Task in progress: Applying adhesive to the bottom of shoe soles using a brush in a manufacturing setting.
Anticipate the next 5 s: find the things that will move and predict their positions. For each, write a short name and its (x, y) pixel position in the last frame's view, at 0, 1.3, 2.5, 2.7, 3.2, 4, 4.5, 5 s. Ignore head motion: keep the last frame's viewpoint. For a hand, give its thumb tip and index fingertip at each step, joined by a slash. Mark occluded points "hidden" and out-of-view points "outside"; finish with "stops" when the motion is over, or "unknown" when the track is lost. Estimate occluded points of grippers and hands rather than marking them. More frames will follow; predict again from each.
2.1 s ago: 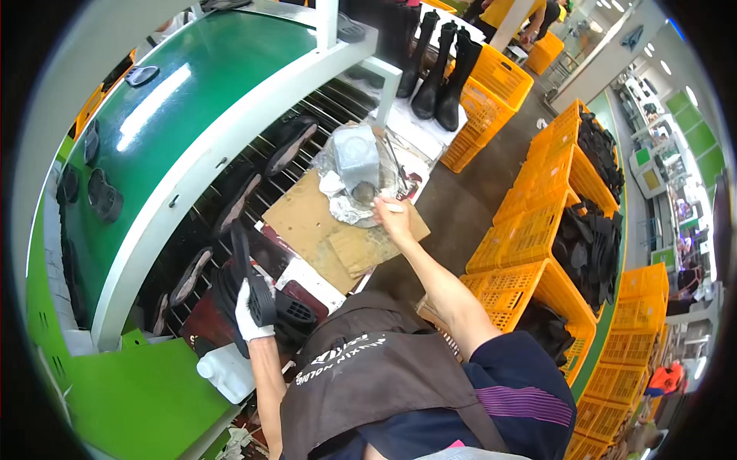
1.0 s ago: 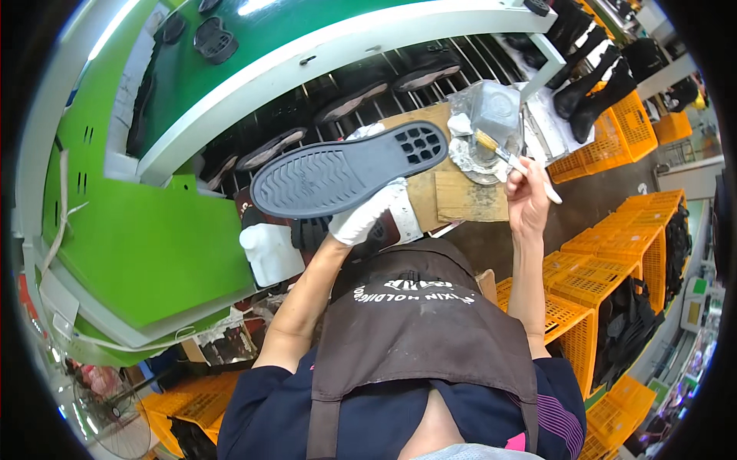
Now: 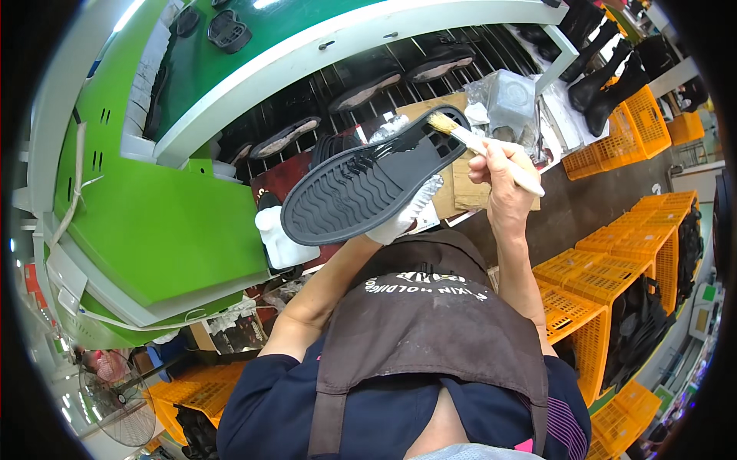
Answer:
white-handled glue brush: (484, 151) (422, 145) (405, 189) (404, 195) (405, 196) (459, 181) (452, 175) (478, 156)
black rubber shoe sole: (375, 178) (408, 176) (365, 155) (362, 157) (379, 189) (393, 200) (390, 198) (398, 202)
left hand: (431, 179)/(433, 156) (434, 229)/(434, 208) (333, 130)/(372, 123) (334, 131)/(370, 125) (396, 186)/(405, 167) (376, 169)/(398, 169) (364, 150)/(405, 161) (372, 161)/(406, 165)
right hand: (492, 149)/(482, 145) (422, 141)/(412, 137) (400, 189)/(392, 185) (398, 195)/(388, 194) (411, 200)/(399, 195) (477, 190)/(461, 185) (458, 195)/(443, 185) (466, 160)/(466, 150)

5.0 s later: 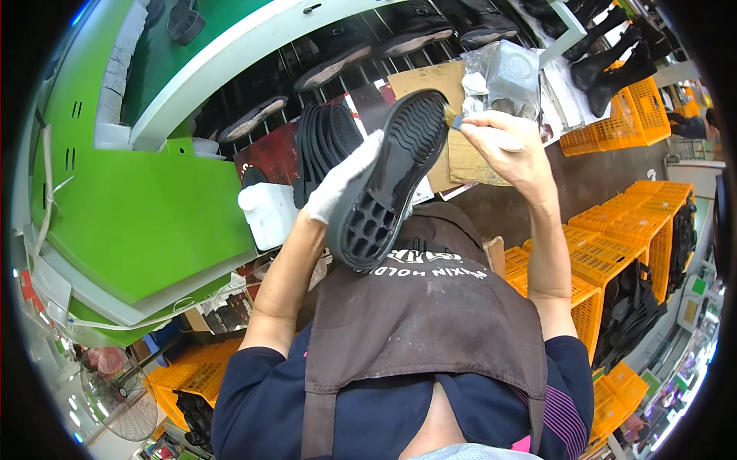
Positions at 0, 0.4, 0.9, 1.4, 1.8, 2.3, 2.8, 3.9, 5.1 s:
white-handled glue brush: (481, 130) (450, 132) (452, 132) (445, 131) (443, 111) (396, 231) (402, 202) (379, 194) (452, 152)
black rubber shoe sole: (391, 178) (375, 157) (375, 168) (378, 160) (371, 162) (364, 147) (359, 144) (380, 181) (377, 179)
left hand: (363, 134)/(400, 138) (344, 121)/(385, 118) (344, 127)/(384, 133) (351, 132)/(383, 133) (336, 128)/(378, 134) (335, 126)/(370, 119) (327, 122)/(363, 115) (378, 163)/(397, 160) (357, 135)/(400, 145)
right hand: (467, 134)/(468, 123) (443, 151)/(436, 132) (451, 148)/(439, 132) (437, 141)/(431, 130) (451, 107)/(437, 105) (394, 246)/(381, 233) (406, 219)/(391, 206) (380, 193)/(373, 196) (457, 166)/(442, 153)

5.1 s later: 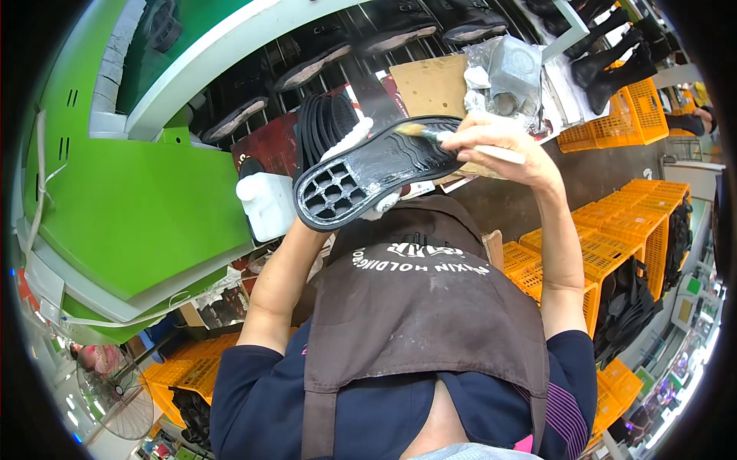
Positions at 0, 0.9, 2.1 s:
white-handled glue brush: (458, 143) (510, 121) (531, 120)
black rubber shoe sole: (380, 169) (300, 33) outside
black rubber shoe sole: hidden (350, 154) (365, 130)
left hand: (361, 124)/(405, 135) (239, 6)/outside (348, 87)/(335, 79)
right hand: (464, 157)/(449, 143) (526, 125)/(512, 116) (527, 115)/(526, 113)

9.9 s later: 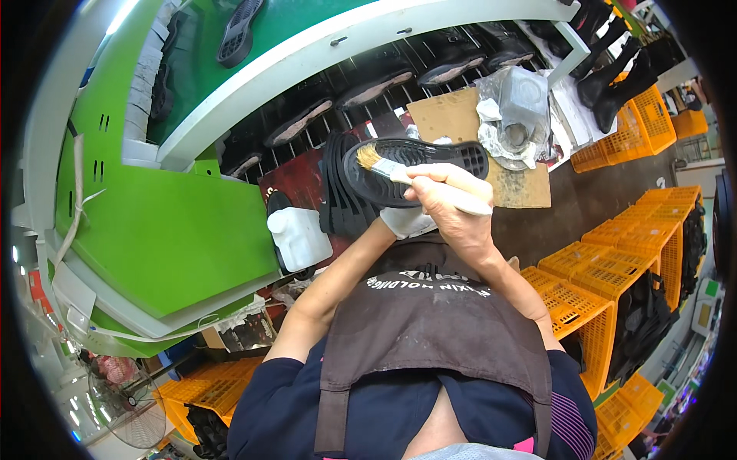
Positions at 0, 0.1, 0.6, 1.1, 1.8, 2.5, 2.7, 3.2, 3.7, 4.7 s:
white-handled glue brush: (421, 182) (423, 176) (457, 114) (429, 165) (416, 204) (417, 218) (417, 223) (498, 183) (472, 182) (465, 161)
black rubber shoe sole: (412, 170) (416, 171) (418, 173) (389, 168) (377, 172) (409, 214) (415, 222) (396, 207) (404, 213) (388, 186)
left hand: (443, 192)/(440, 193) (447, 197)/(442, 195) (399, 178)/(437, 178) (355, 140)/(404, 142) (357, 134)/(397, 129) (407, 203)/(423, 192) (409, 203)/(427, 195) (384, 179)/(411, 175) (390, 165)/(424, 172) (356, 157)/(397, 157)
right hand: (417, 184)/(412, 172) (420, 178)/(415, 168) (453, 120)/(448, 108) (426, 173)/(422, 161) (417, 211)/(407, 198) (441, 233)/(420, 219) (449, 229)/(427, 222) (510, 197)/(497, 190) (482, 200)/(467, 192) (455, 180)/(449, 167)

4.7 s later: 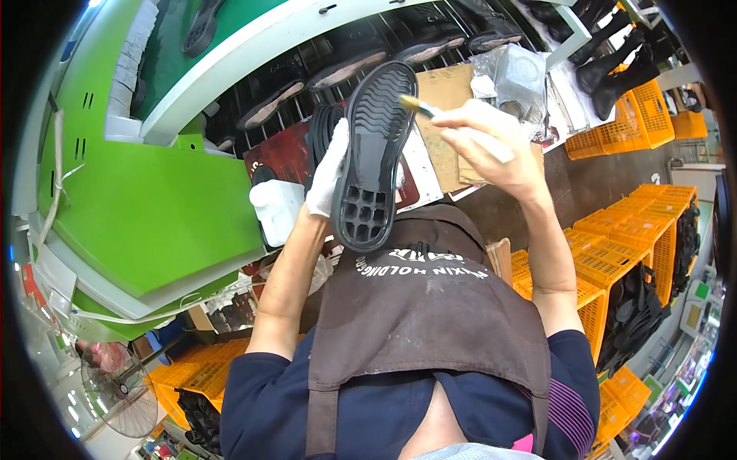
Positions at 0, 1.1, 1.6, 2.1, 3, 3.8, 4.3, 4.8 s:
white-handled glue brush: (456, 128) (396, 218) (427, 123) (439, 124) (438, 156) (431, 143) (472, 111) (443, 146)
black rubber shoe sole: (374, 155) (366, 145) (370, 152) (371, 167) (326, 107) (355, 176) (307, 136) (368, 123)
left hand: (341, 123)/(385, 125) (335, 117)/(380, 118) (341, 124)/(382, 123) (344, 126)/(385, 134) (340, 132)/(346, 92) (345, 120)/(364, 111) (366, 132)/(334, 90) (320, 106)/(383, 100)
right hand: (445, 148)/(440, 133) (405, 232)/(387, 221) (426, 139)/(415, 124) (445, 140)/(430, 128) (437, 163)/(430, 152) (416, 143)/(419, 153) (493, 106)/(469, 109) (449, 133)/(439, 137)

